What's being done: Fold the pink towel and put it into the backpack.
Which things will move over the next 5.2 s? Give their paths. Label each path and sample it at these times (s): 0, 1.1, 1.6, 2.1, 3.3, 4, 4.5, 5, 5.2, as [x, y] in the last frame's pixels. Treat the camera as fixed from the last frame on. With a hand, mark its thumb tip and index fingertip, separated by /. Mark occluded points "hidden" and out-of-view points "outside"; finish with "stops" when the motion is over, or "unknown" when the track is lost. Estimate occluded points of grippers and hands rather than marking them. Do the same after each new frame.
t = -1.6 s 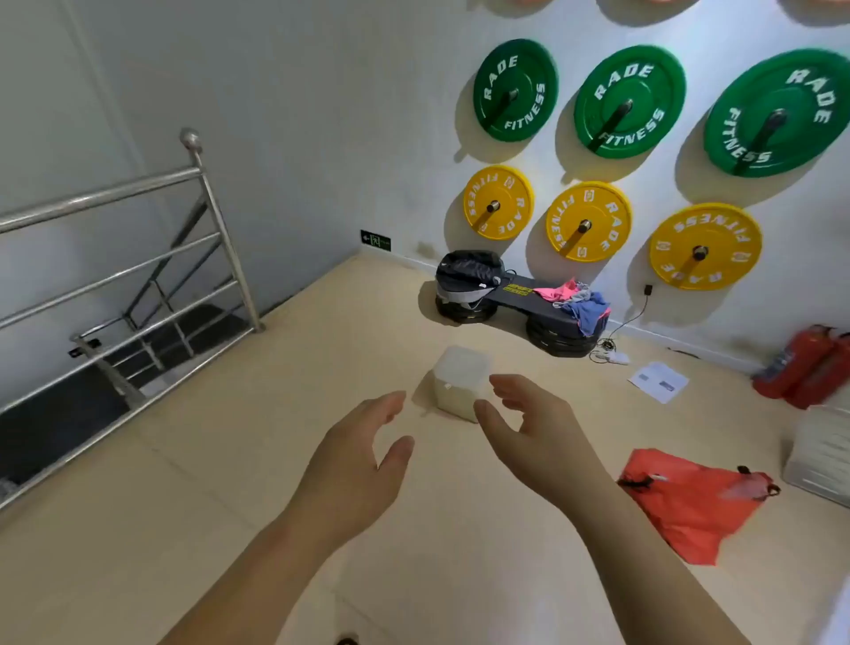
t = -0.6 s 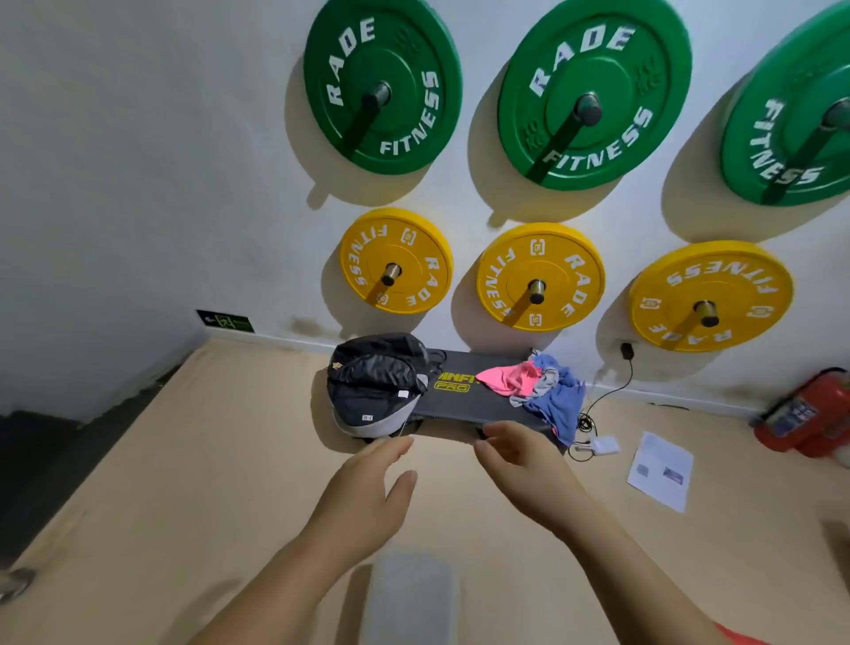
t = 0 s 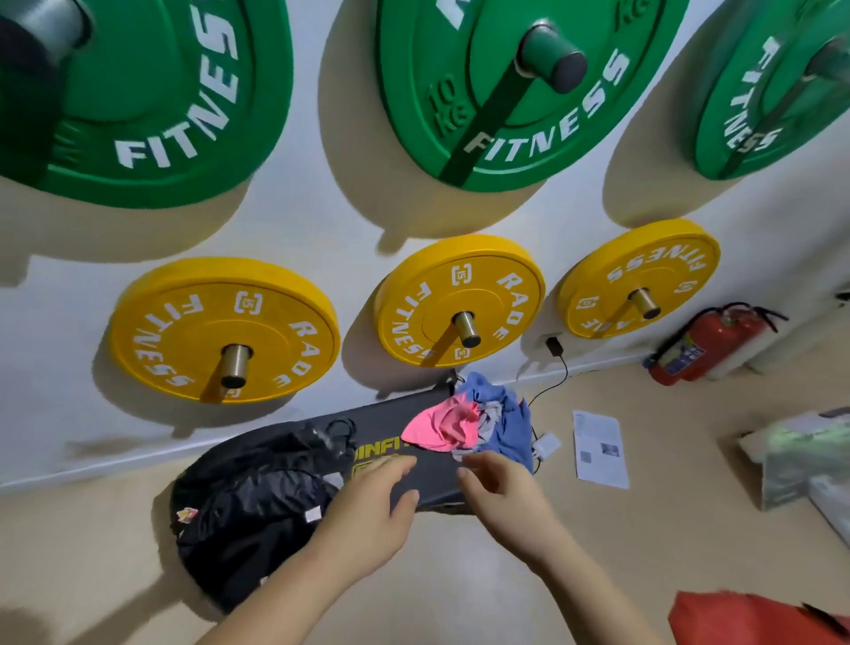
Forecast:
pink towel: [444, 424] [445, 429] [437, 471] [423, 529] [403, 494] [416, 491] [409, 482] [396, 505] [399, 511]
left hand: [412, 490]/[413, 456] [411, 462]/[419, 448] [419, 476]/[418, 459] [424, 513]/[420, 516] [393, 491]/[390, 497] [388, 517]/[379, 518] [386, 476]/[386, 490] [395, 474]/[401, 480] [394, 476]/[394, 486]
right hand: [461, 470]/[457, 463] [467, 424]/[463, 427] [436, 439]/[436, 424] [428, 467]/[416, 450] [435, 446]/[436, 454] [458, 429]/[458, 433] [427, 449]/[426, 454] [397, 470]/[393, 476] [395, 472]/[393, 477]

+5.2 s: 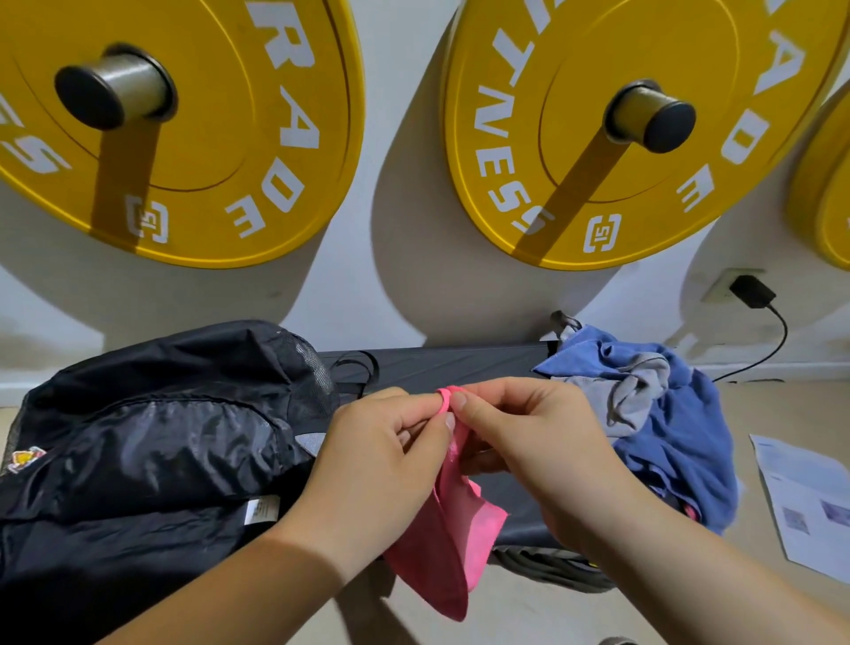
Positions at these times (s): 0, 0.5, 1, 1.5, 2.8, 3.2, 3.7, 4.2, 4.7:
pink towel: [449, 525] [442, 545] [431, 507] [434, 497] [468, 480] [478, 474] [481, 503] [452, 418] [454, 446]
left hand: [446, 414]/[443, 441] [451, 415]/[453, 443] [432, 395]/[450, 403] [355, 324]/[368, 322] [357, 355]/[364, 360] [368, 376]/[374, 380] [370, 394]/[372, 401] [366, 353]/[371, 356] [362, 481]/[359, 492]
right hand: [451, 399]/[444, 412] [471, 423]/[441, 422] [452, 424]/[444, 362] [479, 498]/[487, 477] [631, 456]/[657, 450] [694, 443]/[683, 440] [582, 380]/[586, 393] [537, 367]/[535, 368] [541, 476]/[541, 472]

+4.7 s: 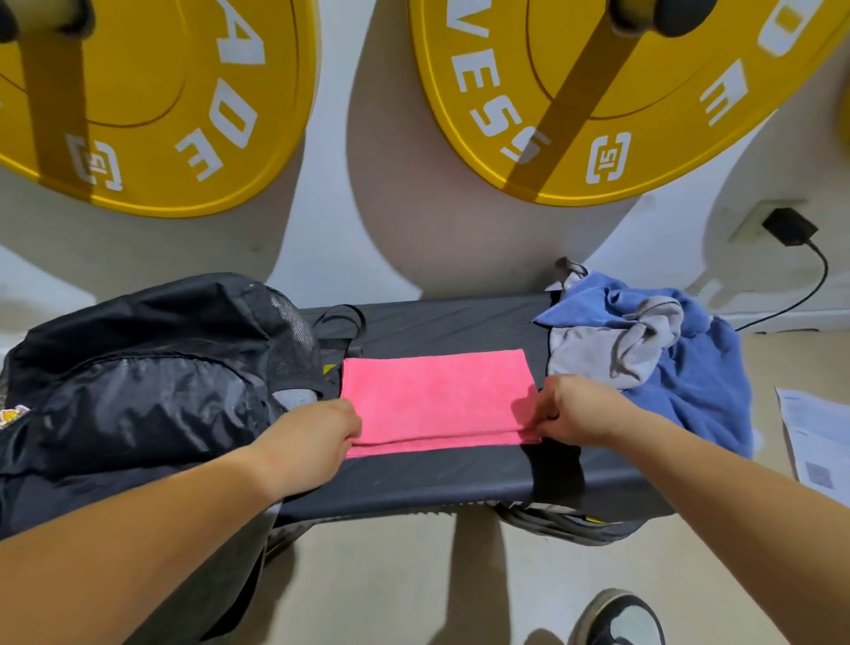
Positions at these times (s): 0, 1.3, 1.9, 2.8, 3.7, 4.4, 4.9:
pink towel: [440, 400] [446, 382] [453, 397] [448, 396] [447, 405] [446, 403] [444, 414]
left hand: [342, 437]/[340, 448] [403, 286]/[403, 256] [440, 485]/[437, 466] [420, 468]/[414, 465] [406, 457]/[407, 457] [420, 471]/[428, 456] [404, 454]/[395, 450]
right hand: [533, 430]/[535, 427] [497, 412]/[500, 420] [504, 450]/[527, 481] [480, 510]/[471, 462] [492, 452]/[509, 468] [485, 474]/[490, 462] [478, 443]/[503, 445]

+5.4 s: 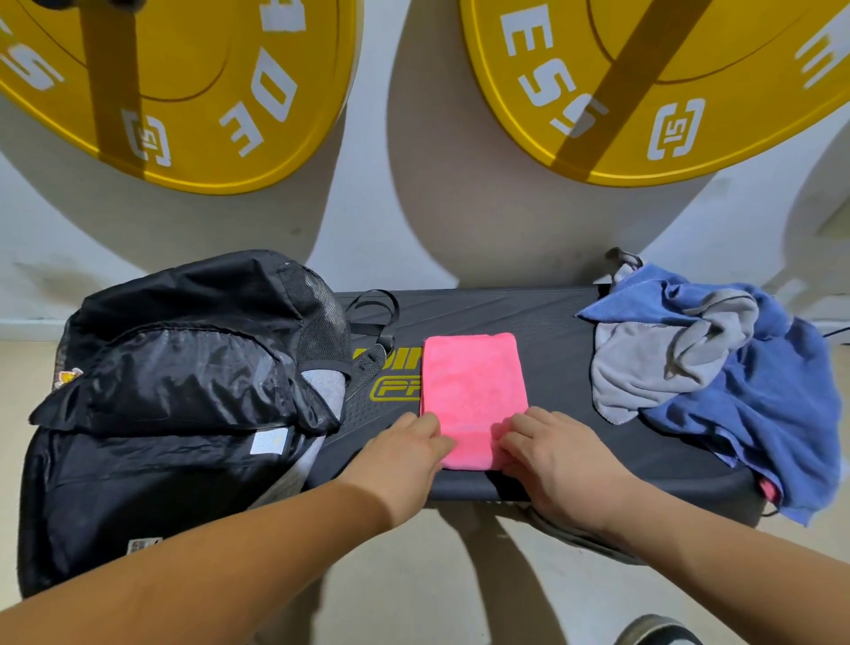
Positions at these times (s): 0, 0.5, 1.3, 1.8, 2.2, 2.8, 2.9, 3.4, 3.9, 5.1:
pink towel: [473, 399] [469, 402] [465, 408] [466, 401] [459, 424] [458, 412] [451, 416] [241, 430] [224, 468] [281, 391]
black and gray backpack: [179, 406] [179, 406] [179, 406] [179, 406] [179, 406] [179, 406] [179, 406] [179, 406] [200, 430] [222, 430]
left hand: [437, 454]/[443, 448] [431, 444]/[435, 443] [424, 421]/[419, 415] [425, 433]/[438, 423] [418, 406]/[410, 402] [436, 422]/[441, 398] [435, 426]/[435, 402] [216, 448]/[175, 475] [205, 491]/[155, 521] [291, 402]/[279, 400]
right hand: [513, 468]/[512, 460] [504, 426]/[513, 429] [498, 413]/[504, 421] [502, 445]/[506, 409] [485, 398]/[499, 408] [485, 438]/[485, 403] [468, 429]/[468, 400] [285, 360]/[303, 356] [279, 438]/[292, 392] [253, 339]/[267, 340]

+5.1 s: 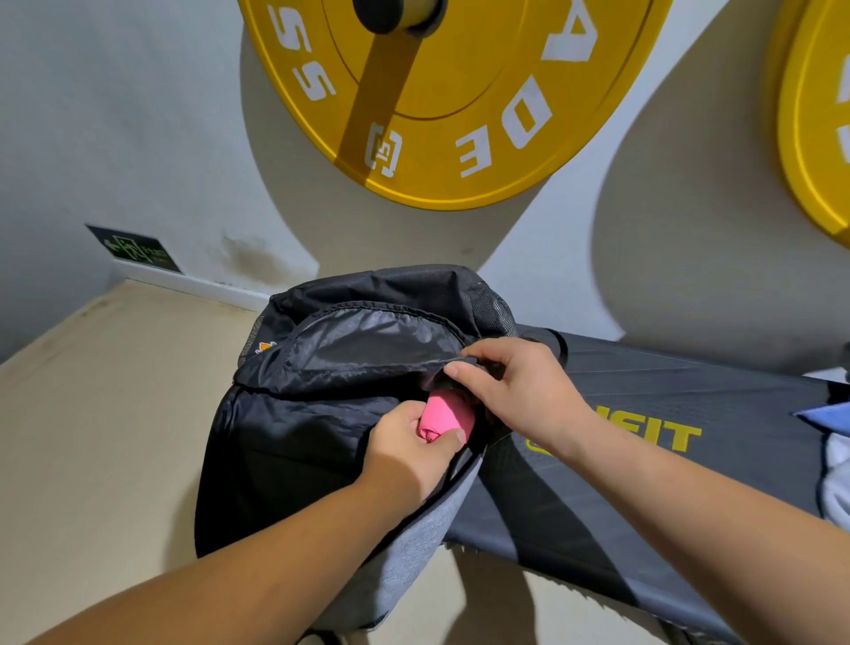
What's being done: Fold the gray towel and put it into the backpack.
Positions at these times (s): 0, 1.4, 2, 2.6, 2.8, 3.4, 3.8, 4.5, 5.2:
pink towel: [448, 416] [449, 449] stops
black and gray backpack: [352, 426] [353, 365] stops
left hand: [460, 432]/[446, 426] [845, 559]/outside [784, 497]/[848, 485] [724, 385]/[759, 408] [664, 329]/[669, 355] outside/[846, 458] [835, 613]/outside outside [840, 569]/[843, 565]
right hand: [452, 363]/[457, 364] outside outside outside outside [799, 547]/[810, 517] outside outside outside

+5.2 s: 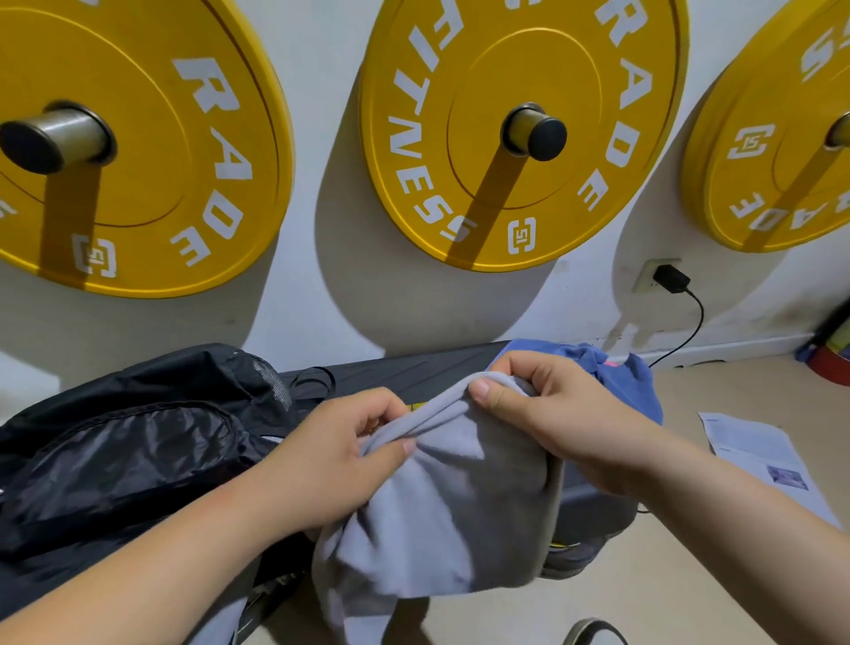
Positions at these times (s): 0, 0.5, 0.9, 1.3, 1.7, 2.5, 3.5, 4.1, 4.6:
gray towel: [445, 505] [467, 442] [451, 464] [442, 474] [448, 454] [466, 484] [417, 494] [419, 503] [408, 482]
left hand: [410, 443]/[407, 440] [324, 430]/[339, 434] [382, 424]/[407, 428] [381, 420]/[390, 425] [366, 401]/[348, 428] [439, 406]/[464, 399] [407, 398]/[436, 403] [440, 414]/[442, 414] [397, 383]/[417, 393]
right hand: [470, 382]/[486, 405] [608, 325]/[598, 350] [465, 409]/[466, 367] [465, 378]/[475, 396] [510, 377]/[513, 387] [459, 406]/[464, 373] [418, 412]/[418, 383] [451, 408]/[426, 377] [413, 426]/[409, 408]

